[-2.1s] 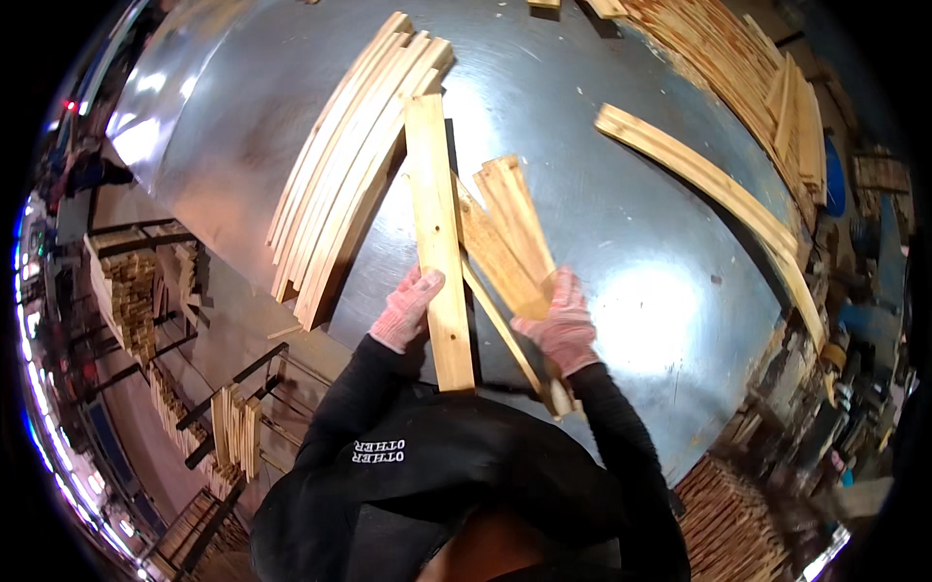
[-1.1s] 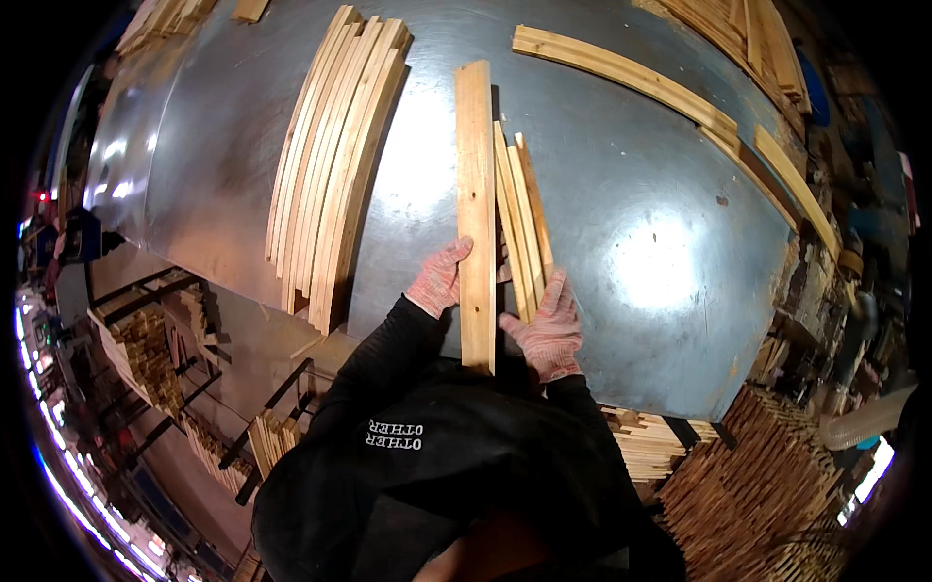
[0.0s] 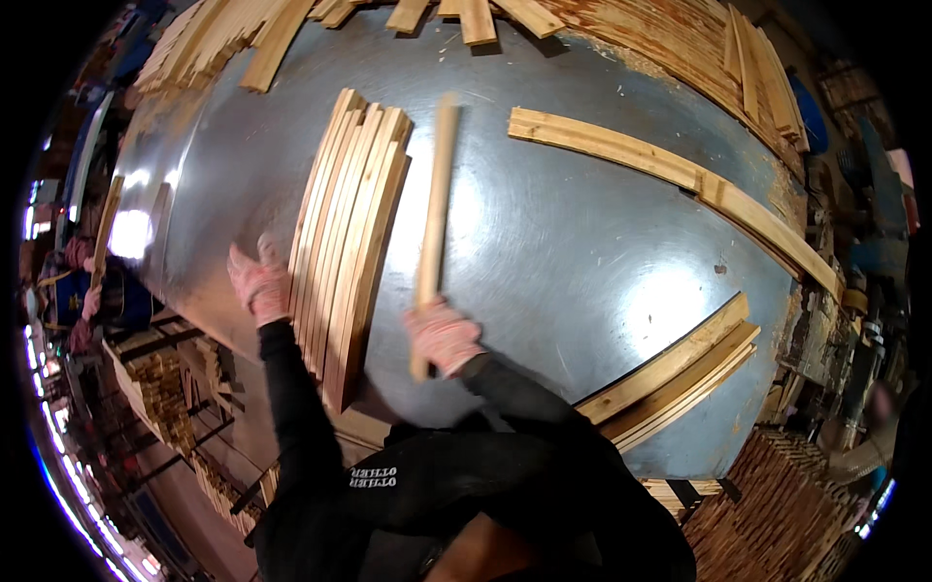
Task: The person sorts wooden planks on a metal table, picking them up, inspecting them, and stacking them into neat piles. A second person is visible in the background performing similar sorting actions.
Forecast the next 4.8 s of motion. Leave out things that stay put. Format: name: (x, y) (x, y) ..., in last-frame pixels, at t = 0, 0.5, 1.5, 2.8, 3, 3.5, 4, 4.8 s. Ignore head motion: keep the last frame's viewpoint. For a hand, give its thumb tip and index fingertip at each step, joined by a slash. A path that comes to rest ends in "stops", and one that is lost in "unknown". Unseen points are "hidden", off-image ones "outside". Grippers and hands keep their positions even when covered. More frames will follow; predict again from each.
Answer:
long knotty wooden plank: (435, 233) (428, 162) (428, 162) hidden hidden hidden hidden hidden
pale wooden plank: (612, 145) (646, 161) (489, 234) (507, 264) (481, 253) (408, 228) (395, 240) (395, 240)
pale wooden plank: (765, 230) (771, 227) (609, 281) (584, 246) (519, 260) (533, 270) (470, 211) (423, 220)
left hand: (286, 249)/(264, 246) (547, 164)/(558, 107) (478, 358)/(467, 345) (501, 338)/(506, 319) (505, 338)/(492, 305) (403, 332)/(385, 312) (469, 361)/(470, 333) (361, 258)/(340, 220)
right hand: (409, 321)/(427, 318) (712, 224)/(733, 174) (568, 304)/(568, 301) (549, 293)/(597, 261) (490, 305)/(523, 268) (541, 299)/(517, 289) (479, 277)/(477, 259) (397, 296)/(417, 285)

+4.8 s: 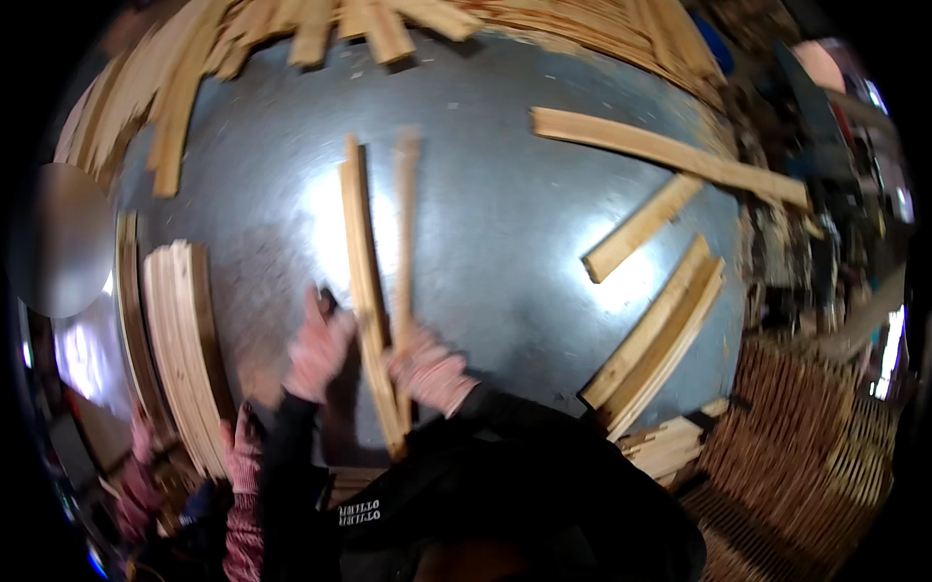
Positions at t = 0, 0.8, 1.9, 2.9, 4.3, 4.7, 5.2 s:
pale wooden plank: (641, 228) (641, 231) (607, 294) (476, 275) (479, 214) (470, 206) (470, 206)
long wooden plank: (667, 151) (544, 119) (502, 270) (453, 252) (449, 189) (435, 202) (435, 202)
long wooden plank: hidden (669, 149) (603, 177) (629, 105) (629, 105) (630, 106) (569, 201)
pale wooden plank: hidden hidden hidden (672, 177) (678, 197) (645, 214) (597, 246)
long knotty wooden plank: hidden hidden hidden (657, 153) (657, 153) (657, 153) (609, 214)
left hand: (348, 322)/(310, 290) (477, 131)/(473, 95) (541, 345)/(532, 307) (481, 297)/(446, 281) (486, 247)/(460, 199) (599, 129)/(583, 102) (559, 272)/(556, 248)
right hand: (394, 347)/(408, 330) (590, 297)/(633, 274) (600, 176)/(633, 171) (473, 313)/(474, 273) (646, 188)/(687, 194) (614, 257)/(644, 240) (615, 263)/(585, 252)

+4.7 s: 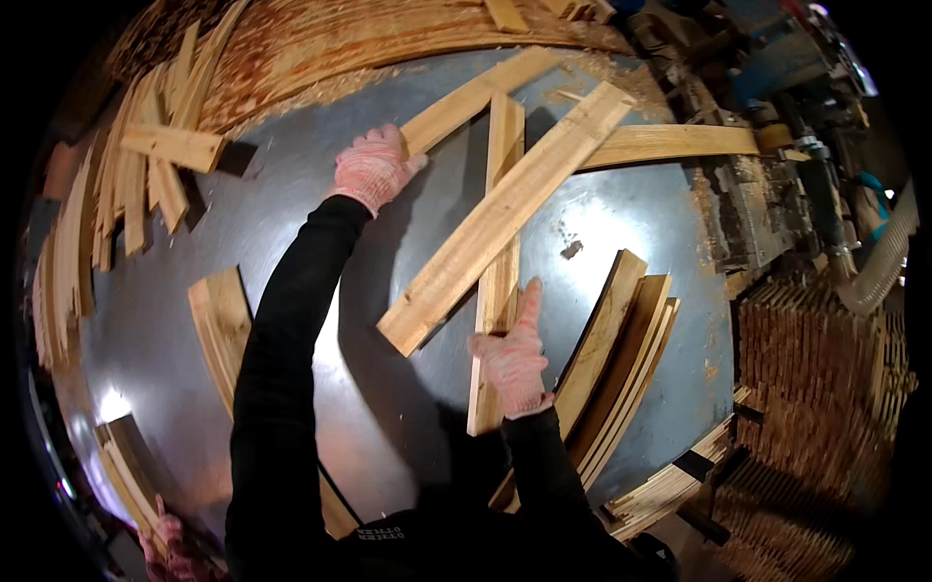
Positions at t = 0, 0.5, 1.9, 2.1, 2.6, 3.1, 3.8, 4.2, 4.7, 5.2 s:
long wooden plank: (459, 106) (364, 305) (225, 430) (214, 450) (208, 483) (208, 483) hidden hidden hidden hidden
pale wooden plank: (498, 269) (411, 356) (237, 420) (225, 440) (226, 470) hidden hidden hidden hidden hidden
long knotty wooden plank: (510, 211) (396, 302) (247, 419) (234, 440) (233, 469) hidden hidden hidden hidden hidden
long wooden plank: (663, 143) (663, 143) (309, 280) (331, 293) (322, 395) (307, 403) (58, 314) hidden hidden hidden
tan wooden plank: hidden hidden (587, 231) (587, 231) (499, 224) (382, 387) (373, 370) (338, 399) (288, 480) (288, 480)
tan wooden plank: hidden hidden (608, 315) (608, 315) (608, 315) (608, 315) (608, 315) (369, 293) outside (535, 517)
left hand: (418, 163)/(392, 135) (392, 388)/(388, 355) (296, 502)/(245, 489) (275, 506)/(235, 494) (366, 456)/(368, 435) (374, 481)/(383, 461) (78, 370)/(79, 377) (355, 441)/(366, 422) (261, 512)/(219, 482) (458, 443)/(437, 397)
right hand: (473, 341)/(532, 289) (458, 363)/(432, 345) (346, 291)/(362, 243) (332, 292)/(343, 277) (491, 285)/(540, 258) (415, 393)/(401, 384) (400, 403)/(395, 399) (430, 281)/(437, 211) (332, 452)/(311, 403) (543, 409)/(602, 381)

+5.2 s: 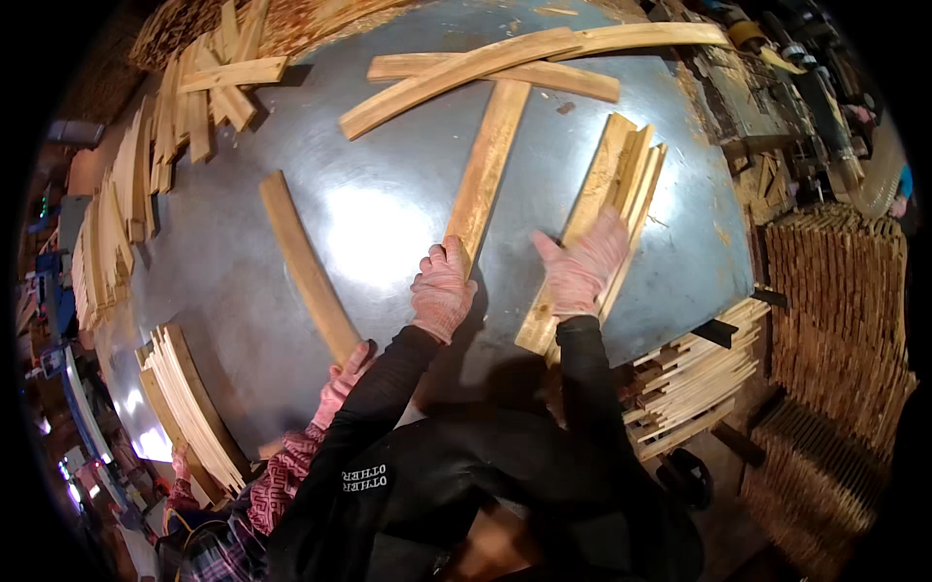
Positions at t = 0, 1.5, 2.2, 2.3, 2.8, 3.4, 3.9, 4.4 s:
bunch of short wooden planks: (600, 233) (424, 304) (270, 311) (266, 313) (252, 314) (197, 292) (197, 292) hidden
long wooden plank: (454, 76) (454, 76) (454, 76) (454, 76) (454, 76) (350, 165) (366, 216) (374, 215)
pale wooden plank: (641, 36) (641, 36) (520, 58) (522, 95) (278, 273) (211, 281) (211, 281) hidden
pale wooden plank: hidden hidden (514, 33) (514, 33) (514, 33) (514, 33) (408, 73) (373, 202)
long wooden plank: hidden hidden hidden hidden (431, 15) (431, 15) (431, 15) (404, 63)
left hand: (470, 287)/(449, 239) (438, 308)/(436, 265) (343, 379)/(300, 378) (343, 374)/(301, 376) (345, 361)/(292, 365) (395, 377)/(367, 352) (404, 258)/(410, 260) (411, 233)/(409, 230)
right hand: (539, 237)/(586, 205) (487, 302)/(478, 259) (535, 90)/(529, 44) (543, 111)/(541, 69) (339, 293)/(355, 265) (393, 183)/(405, 158) (457, 121)/(459, 91) (483, 101)/(479, 54)

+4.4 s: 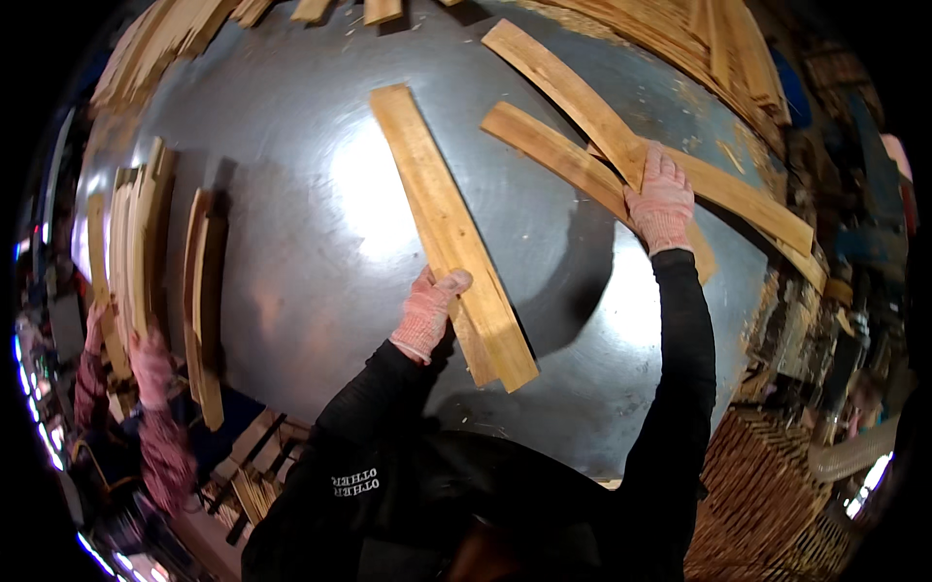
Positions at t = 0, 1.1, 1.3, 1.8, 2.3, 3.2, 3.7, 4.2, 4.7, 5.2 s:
long wooden plank: (444, 240) (429, 253) (412, 255) (414, 276) (407, 256) (407, 285) (408, 261) (369, 244) (352, 254) (352, 254)
tan wooden plank: (597, 182) (483, 289) (468, 315) hidden hidden hidden hidden hidden hidden hidden
pale wooden plank: (463, 247) (439, 233) (419, 239) (399, 291) hidden hidden hidden hidden hidden hidden
long wooden plank: (597, 119) (608, 132) (550, 125) (419, 281) (455, 292) (436, 321) (450, 298) hidden hidden hidden
pale knotty wooden plank: (735, 196) (735, 196) (735, 196) (735, 196) (735, 196) (735, 196) (623, 322) (400, 260) (384, 258) (384, 258)
tan wooden plank: hidden hidden hidden hidden hidden (799, 328) (799, 328) (799, 328) (683, 244) (714, 165)
small stack of wooden planks: hidden hidden hidden hidden hidden (725, 235) (725, 235) (725, 235) (725, 235) (684, 207)
left hand: (463, 270)/(459, 257) (426, 282)/(426, 274) (411, 285)/(415, 275) (421, 258)/(409, 250) (436, 310)/(368, 257) (385, 311)/(369, 290) (412, 333)/(361, 282) (363, 351)/(309, 305) (508, 316)/(495, 225) (654, 179)/(643, 139)
right hand: (614, 191)/(647, 146) (636, 180)/(642, 129) (582, 183)/(581, 170) (452, 285)/(466, 262) (433, 337)/(456, 320) (416, 351)/(441, 314) (590, 319)/(647, 336) (506, 272)/(517, 231) (591, 228)/(591, 221) (673, 216)/(707, 235)

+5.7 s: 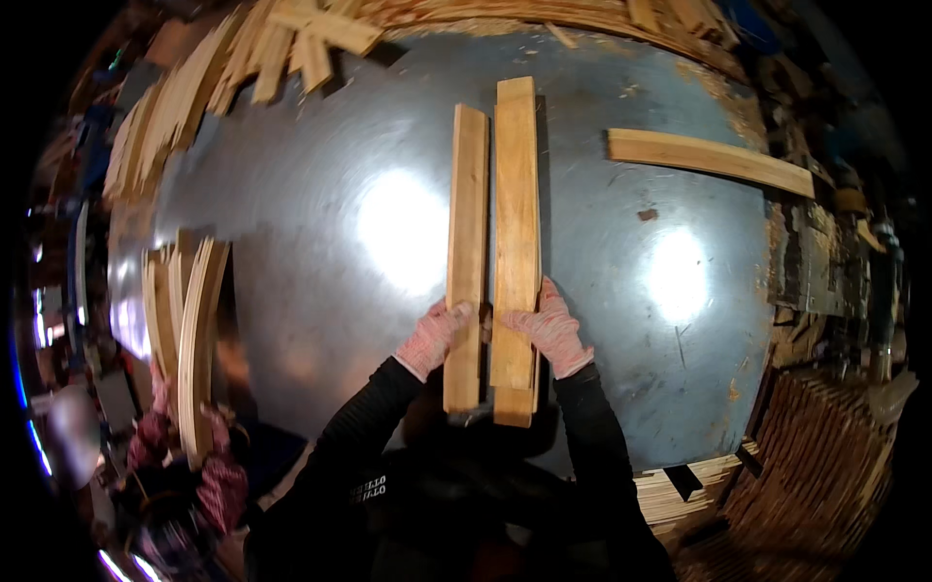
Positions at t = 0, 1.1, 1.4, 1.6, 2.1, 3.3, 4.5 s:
tan wooden plank: (466, 255) (423, 309) (421, 297) (357, 297) (325, 293) stops
small stack of wooden planks: (517, 247) (461, 314) (430, 325) (427, 336) (395, 317) (305, 289) hidden
long wooden plank: hidden (585, 180) (585, 180) (585, 180) (585, 180) (585, 180) (436, 95)
left hand: (469, 304)/(476, 296) (413, 362)/(427, 348) (397, 348)/(410, 350) (341, 350)/(332, 351) (404, 394)/(410, 363) (342, 416)/(350, 381) (362, 150)/(351, 95)
right hand: (505, 311)/(538, 269) (454, 367)/(456, 344) (434, 394)/(440, 354) (458, 398)/(430, 372) (406, 372)/(419, 349) (310, 302)/(321, 282) (434, 165)/(435, 123)

